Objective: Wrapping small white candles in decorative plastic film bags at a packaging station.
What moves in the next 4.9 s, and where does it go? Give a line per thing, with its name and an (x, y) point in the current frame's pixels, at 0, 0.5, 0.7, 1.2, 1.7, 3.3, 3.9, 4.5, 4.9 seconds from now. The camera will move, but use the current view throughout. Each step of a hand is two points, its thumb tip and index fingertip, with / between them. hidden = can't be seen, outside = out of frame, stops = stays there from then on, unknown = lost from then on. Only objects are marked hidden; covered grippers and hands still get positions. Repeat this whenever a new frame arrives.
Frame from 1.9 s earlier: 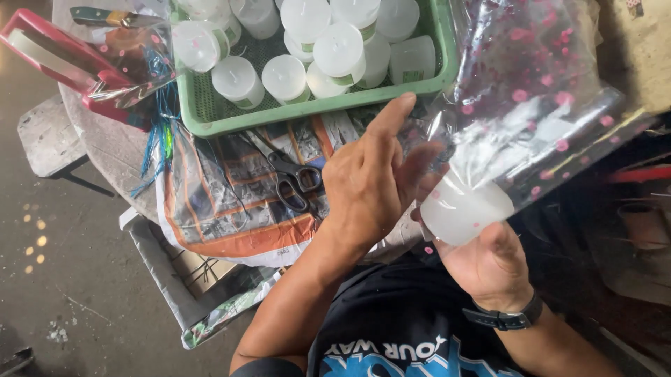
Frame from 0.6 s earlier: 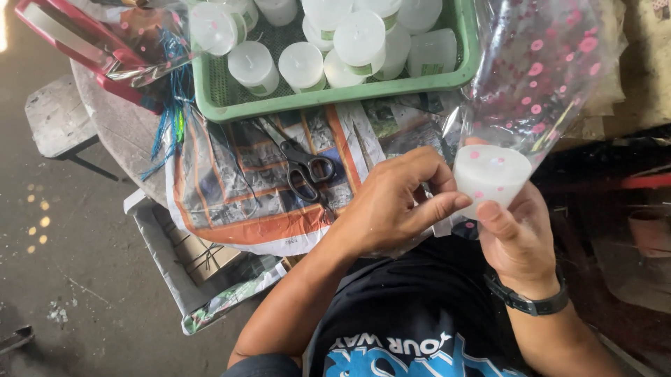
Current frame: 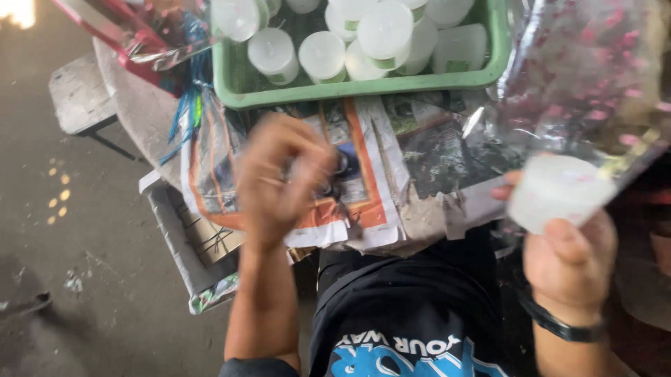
small white candle: (559, 193) (563, 211) (545, 208) (526, 200) (509, 195) (449, 194) (408, 184) (407, 190) (405, 189)
clear pink-dotted plastic film: (587, 157) (554, 218) (539, 215) (520, 194) (522, 142) (433, 168) (402, 172) (398, 186) (397, 185)
left hand: (317, 150)/(315, 161) (90, 49)/(100, 98) (98, 46)/(106, 89) (146, 69)/(158, 86) (324, 210)/(334, 215) (462, 234)/(493, 203) (409, 208)/(382, 171) (86, 52)/(74, 35) (125, 66)/(124, 95)
right hand: (551, 227)/(551, 166) (551, 189)/(537, 189) (564, 233)/(540, 185) (551, 214)/(530, 167) (510, 217)/(489, 176) (462, 211)/(466, 167) (405, 213)/(422, 155) (403, 217)/(423, 162) (399, 214)/(421, 162)

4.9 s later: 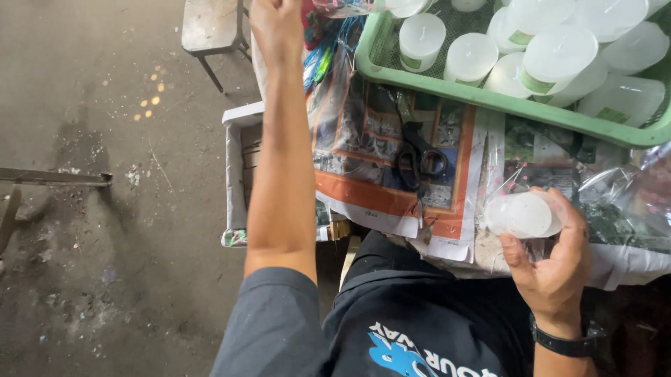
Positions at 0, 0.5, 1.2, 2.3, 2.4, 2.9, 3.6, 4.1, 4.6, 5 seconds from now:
small white candle: (523, 215) (541, 208) (557, 208) (564, 216) (558, 215) (547, 215) (543, 210) (530, 215) (529, 214) (536, 213)
clear pink-dotted plastic film: (516, 207) (534, 200) (548, 205) (563, 213) (557, 213) (545, 214) (541, 204) (529, 207) (527, 208) (535, 208)
left hand: (300, 2)/(288, 27) (309, 43)/(310, 49) (525, 230)/(537, 232) (565, 222)/(560, 219) (572, 208)/(566, 205) (564, 183)/(542, 178) (525, 293)/(530, 235) outside outside/(293, 17) (288, 25)/(293, 28)
right hand: (506, 236)/(554, 195) (527, 233)/(569, 190) (516, 252)/(570, 183) (528, 226)/(561, 200) (525, 222)/(560, 204) (524, 233)/(574, 209) (523, 231)/(563, 190) (497, 229)/(567, 192) (512, 235)/(559, 197) (517, 233)/(560, 192)

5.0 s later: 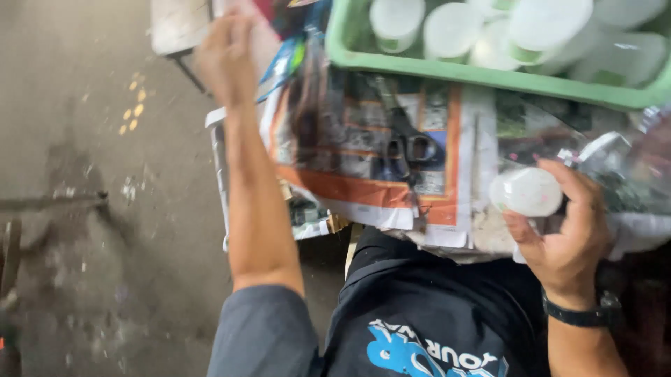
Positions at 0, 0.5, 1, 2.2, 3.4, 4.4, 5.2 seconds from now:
small white candle: (526, 192) (551, 185) (554, 187) (549, 193) (559, 199) hidden (412, 12)
clear pink-dotted plastic film: (524, 186) (546, 182) (551, 182) (547, 190) (559, 197) hidden (401, 29)
small white candle: (396, 22) (396, 22) (396, 22) (396, 22) (396, 22) (396, 22) (469, 88)
left hand: (249, 23)/(255, 26) (531, 219)/(550, 217) (547, 217)/(567, 209) (576, 167)/(572, 167) (588, 231)/(585, 135) unknown
right hand: (509, 215)/(549, 167) (503, 239)/(562, 158) (529, 218)/(575, 158) (518, 216)/(562, 187) (542, 204)/(564, 172) (540, 194)/(556, 151) outside

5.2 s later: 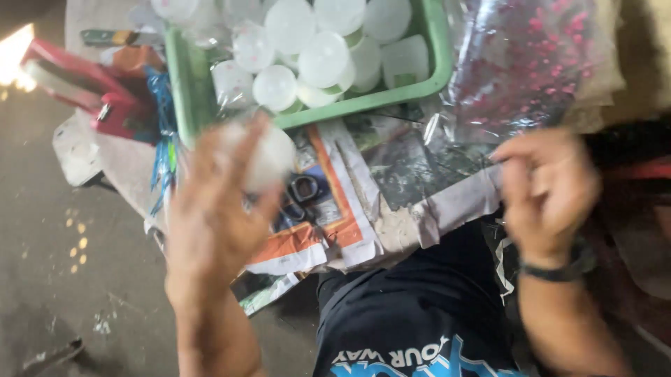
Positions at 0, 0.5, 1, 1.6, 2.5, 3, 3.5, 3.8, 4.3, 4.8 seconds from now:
small white candle: (262, 157) (371, 202) (366, 205) (366, 205) (389, 217) (401, 217) (401, 224) (393, 237) (397, 275) (399, 293)
clear pink-dotted plastic film: hidden (528, 59) (551, 50) (426, 274) (371, 209) (370, 211) (368, 218) (359, 208) (376, 280) (378, 298)
left hand: (285, 181)/(260, 120) (380, 227)/(372, 174) (386, 233)/(363, 170) (368, 251)/(364, 225) (301, 204)/(293, 177) (309, 209)/(300, 187) (282, 193)/(292, 194) (283, 191)/(287, 194) (90, 138)/(80, 134) (85, 119)/(86, 115)
right hand: (517, 155)/(504, 154) (566, 31)/(600, 40) outside (502, 220)/(498, 228) (404, 209)/(365, 183) (414, 233)/(392, 171) (414, 243)/(397, 174) (406, 252)/(383, 192) (399, 292)/(378, 245) (403, 316)/(379, 256)

